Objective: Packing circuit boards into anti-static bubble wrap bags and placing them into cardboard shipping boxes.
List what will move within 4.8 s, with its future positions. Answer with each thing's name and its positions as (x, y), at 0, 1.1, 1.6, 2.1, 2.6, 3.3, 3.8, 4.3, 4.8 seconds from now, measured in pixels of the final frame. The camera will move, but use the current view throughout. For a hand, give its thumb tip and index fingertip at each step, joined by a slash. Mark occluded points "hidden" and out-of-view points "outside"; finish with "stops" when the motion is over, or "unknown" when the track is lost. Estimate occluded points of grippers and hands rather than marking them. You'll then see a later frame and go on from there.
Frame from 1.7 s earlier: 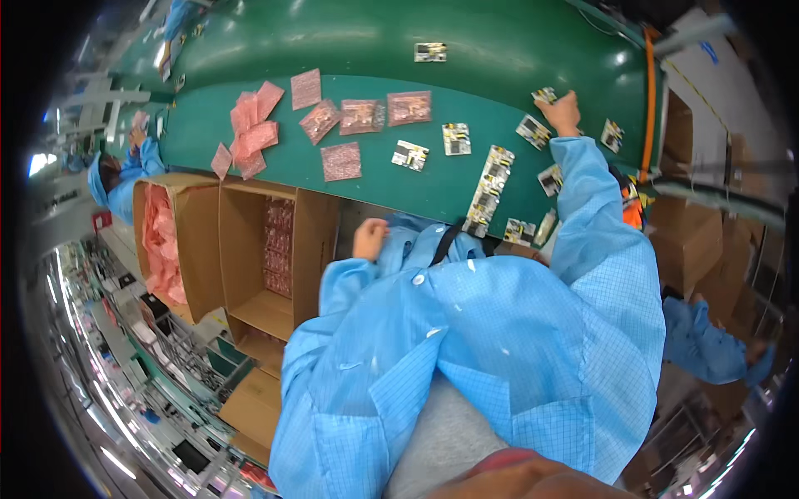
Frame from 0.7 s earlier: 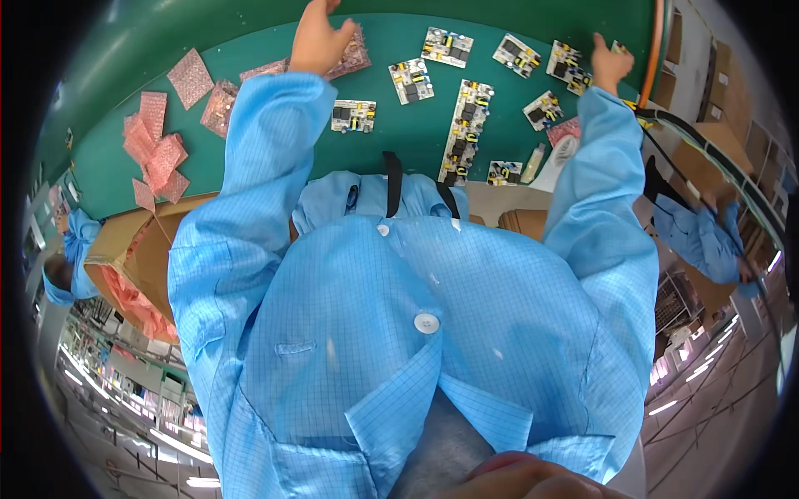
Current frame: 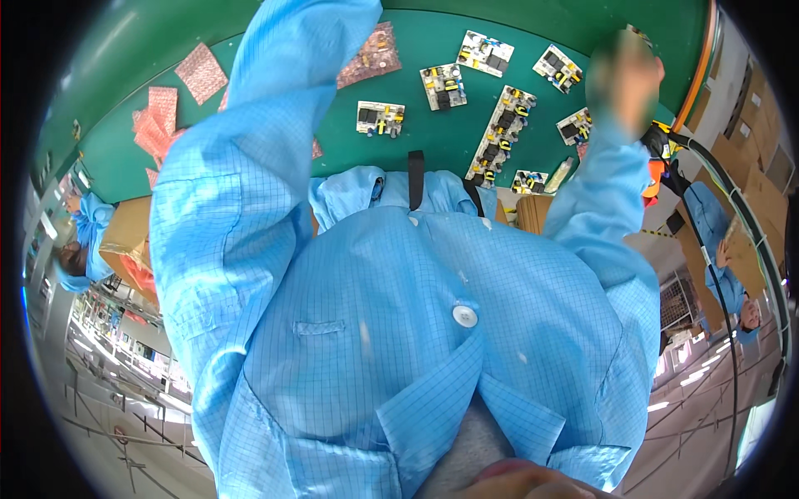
circuit board: outside outside (355, 101) (342, 118) (346, 113) (335, 106) (327, 112) (331, 112) (333, 115)
circuit board: hidden (438, 138) (406, 142) (374, 148) stops
pink bubble wrap bag: (315, 148) (287, 132) (276, 145) (279, 145) (278, 144) (276, 143) (270, 145) (276, 143) (287, 143)
left hand: outside (308, 135)/(303, 124) (297, 140)/(295, 136) (303, 136)/(299, 134) (292, 134)/(286, 137) (298, 134)/(294, 132) (290, 136)/(288, 134) (294, 134)/(293, 132) (300, 137)/(300, 136)
right hand: (619, 44)/(652, 61) (447, 152)/(461, 123) (345, 136)/(348, 105) (314, 132)/(340, 120) (322, 122)/(342, 117) (329, 138)/(335, 128) (325, 141)/(326, 137) (327, 145)/(331, 138) (329, 147)/(334, 138)

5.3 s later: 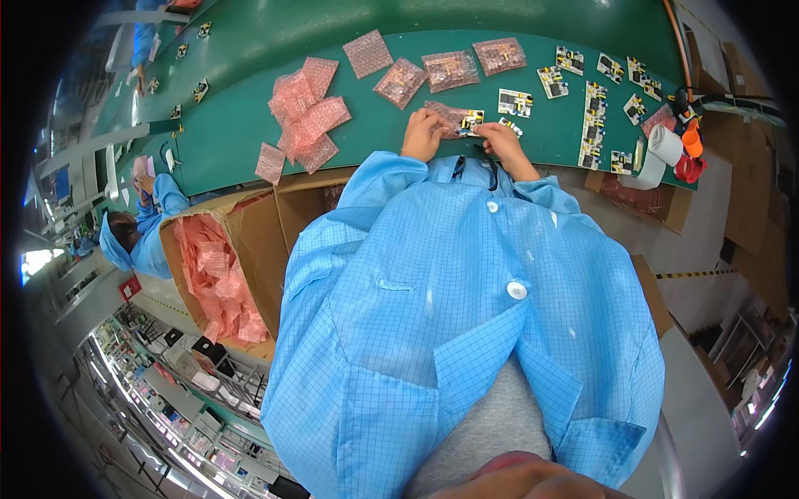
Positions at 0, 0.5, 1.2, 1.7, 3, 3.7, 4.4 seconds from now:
circuit board: (467, 122) (457, 126) (457, 128) (446, 137) (412, 123) (402, 131) (402, 131)
pink bubble wrap bag: (447, 120) (444, 125) (451, 126) (435, 140) (410, 124) (402, 131) (402, 131)
left hand: (445, 131)/(445, 127) (451, 126)/(449, 121) (457, 130)/(456, 122) (448, 134)/(458, 125) (403, 117)/(412, 121) (394, 168)/(395, 159) (425, 241)/(417, 252)
right hand: (471, 133)/(476, 132) (466, 132)/(471, 129) (469, 138)/(469, 140) (473, 146)/(465, 138) (457, 149)/(461, 131) (463, 292)/(460, 292) (484, 238)/(484, 237)

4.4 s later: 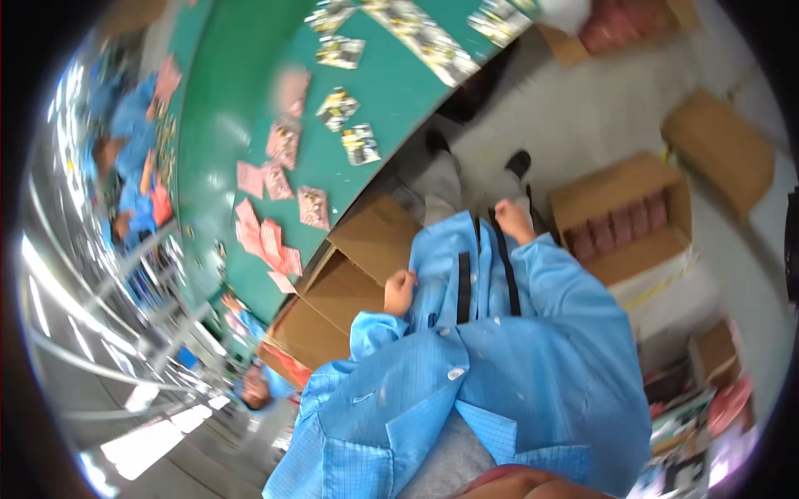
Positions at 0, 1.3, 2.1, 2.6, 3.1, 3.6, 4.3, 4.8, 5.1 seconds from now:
left hand: (410, 271)/(413, 283) (330, 215)/(303, 224) (387, 211)/(385, 211) (466, 198)/(461, 188) (456, 171)/(459, 177) (458, 169)/(447, 163) (456, 191)/(449, 191) (506, 173)/(505, 155) (490, 160)/(490, 149)
right hand: (496, 212)/(497, 209) (504, 189)/(504, 189) (494, 128)/(499, 131) (522, 202)/(508, 194) (523, 157)/(537, 144) (514, 194)/(501, 181) (509, 164)/(511, 156) (521, 164)/(526, 160) (509, 169)/(512, 166)

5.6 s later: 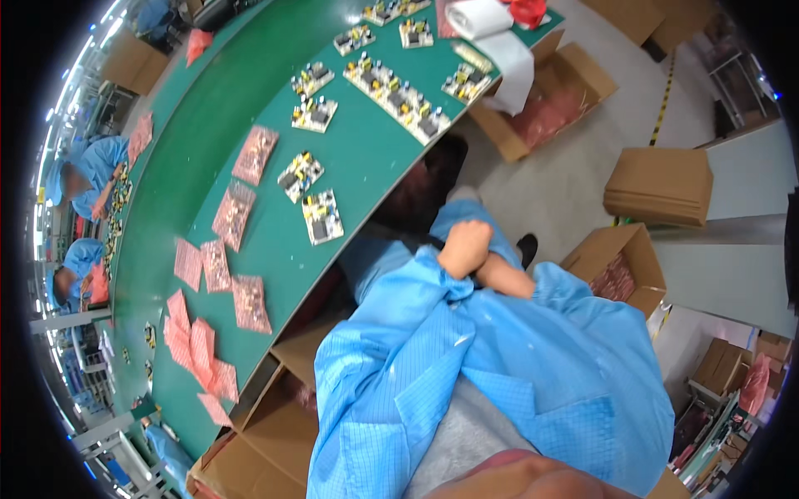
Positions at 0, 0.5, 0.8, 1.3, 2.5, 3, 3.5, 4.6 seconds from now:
left hand: (482, 242)/(484, 240) (478, 232)/(482, 222) (471, 231)/(464, 225) (468, 233)/(463, 228) (463, 232)/(462, 233) (466, 232)/(463, 233) (467, 233)/(464, 234) (468, 229)/(467, 227)
right hand: (466, 267)/(460, 256) (479, 246)/(487, 242) (483, 272)/(495, 253) (504, 256)/(513, 259) (477, 263)/(473, 256) (474, 274)/(474, 272) (478, 267)/(478, 271) (478, 272)/(482, 262)

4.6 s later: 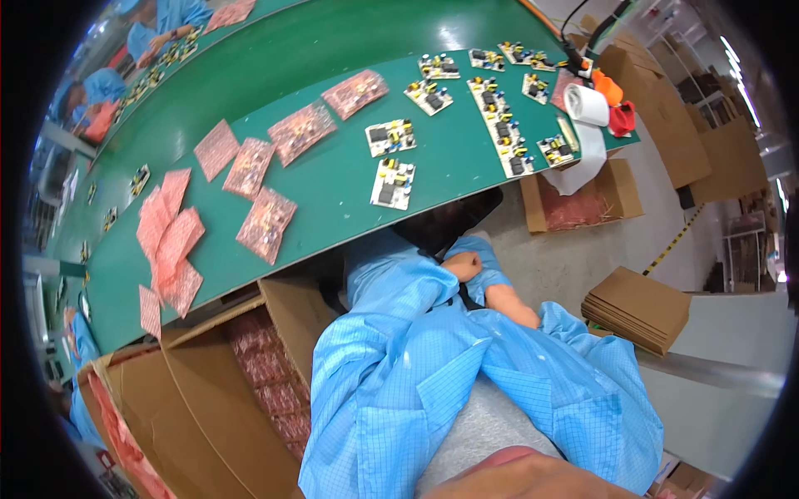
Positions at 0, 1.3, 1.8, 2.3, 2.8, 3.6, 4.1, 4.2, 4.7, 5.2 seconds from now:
circuit board: (392, 183) (392, 183) (392, 183) (392, 183) (388, 187) (427, 164) (418, 163) (419, 163) (399, 176) (401, 171)
pink bubble wrap bag: (216, 150) (224, 150) (205, 149) (335, 208) (325, 186) (341, 203) stops
left hand: (479, 267)/(477, 266) (220, 160)/(224, 154) (202, 163)/(199, 161) (333, 222)/(324, 222) (346, 197)/(334, 187) (360, 206)/(356, 203) stops
right hand: (479, 307)/(484, 300) (485, 319)/(489, 323) (540, 290)/(531, 295) (417, 190)/(427, 158) (412, 205)/(420, 174) (439, 181)/(434, 149) (433, 165)/(426, 144) (436, 165)/(428, 143) (416, 177)/(408, 158) (418, 178)/(411, 155)

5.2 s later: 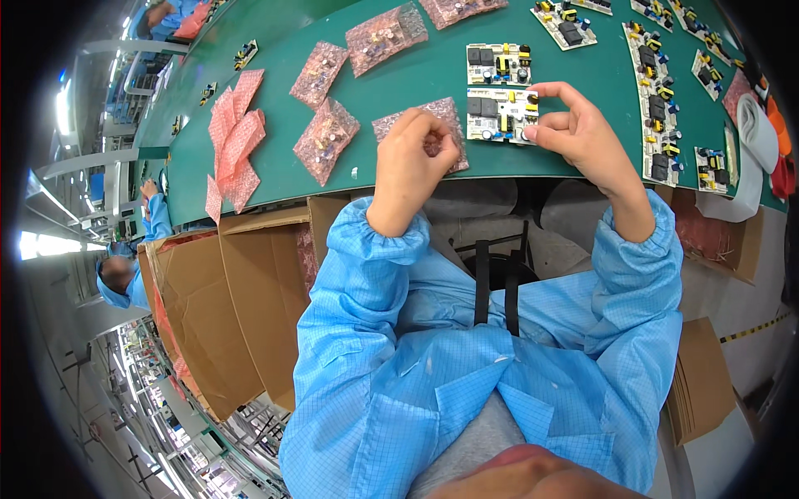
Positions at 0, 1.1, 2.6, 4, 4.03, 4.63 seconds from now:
circuit board: (502, 115) (502, 124) (453, 124) (388, 84) stops
circuit board: (498, 64) (498, 64) (498, 64) (545, 76) (548, 76) (558, 69)
pink bubble wrap bag: (421, 137) (444, 110) (438, 125) (386, 85) stops
pink bubble wrap bag: (243, 136) (243, 136) (243, 136) (477, 130) (476, 128) (470, 131)
left hand: (448, 139)/(444, 133) (463, 142)/(461, 133) (429, 117)/(402, 77) (465, 159)/(491, 133) (468, 162)/(492, 135) (497, 142)/(497, 132)
right hand: (528, 131)/(529, 96) (524, 136)/(523, 103) (476, 139)/(468, 95) (546, 116)/(563, 70) (547, 114)/(566, 69) (572, 79)/(578, 58)

